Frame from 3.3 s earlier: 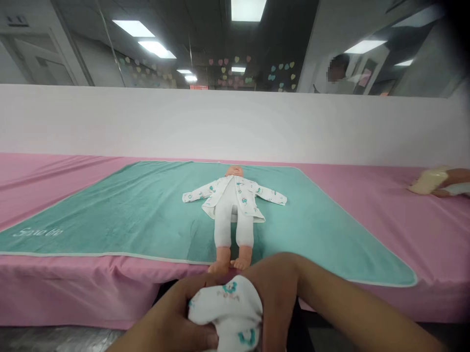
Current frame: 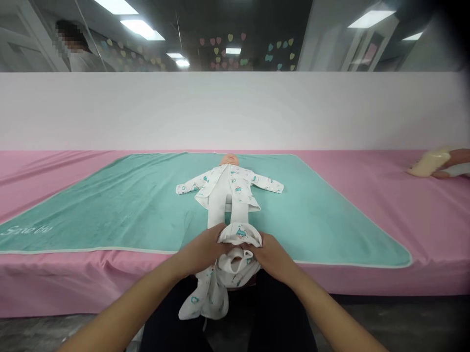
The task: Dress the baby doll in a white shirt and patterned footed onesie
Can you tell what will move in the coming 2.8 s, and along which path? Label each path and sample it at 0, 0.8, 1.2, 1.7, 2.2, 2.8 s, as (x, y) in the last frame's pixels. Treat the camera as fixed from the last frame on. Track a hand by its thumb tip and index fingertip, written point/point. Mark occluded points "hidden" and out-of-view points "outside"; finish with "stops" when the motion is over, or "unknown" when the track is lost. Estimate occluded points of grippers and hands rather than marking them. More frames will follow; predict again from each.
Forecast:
white patterned onesie pants: (224, 269) (234, 246) (232, 236) (228, 229) (220, 226) (223, 233)
left hand: (236, 244)/(238, 239) (233, 202)/(233, 200) (233, 195)/(239, 195) (223, 195)/(227, 197) (210, 195)/(211, 209) (222, 219)/(223, 210)
right hand: (242, 243)/(238, 236) (252, 213)/(248, 206) (247, 193)/(247, 197) (230, 201)/(228, 199) (247, 194)/(243, 189) (228, 213)/(223, 212)

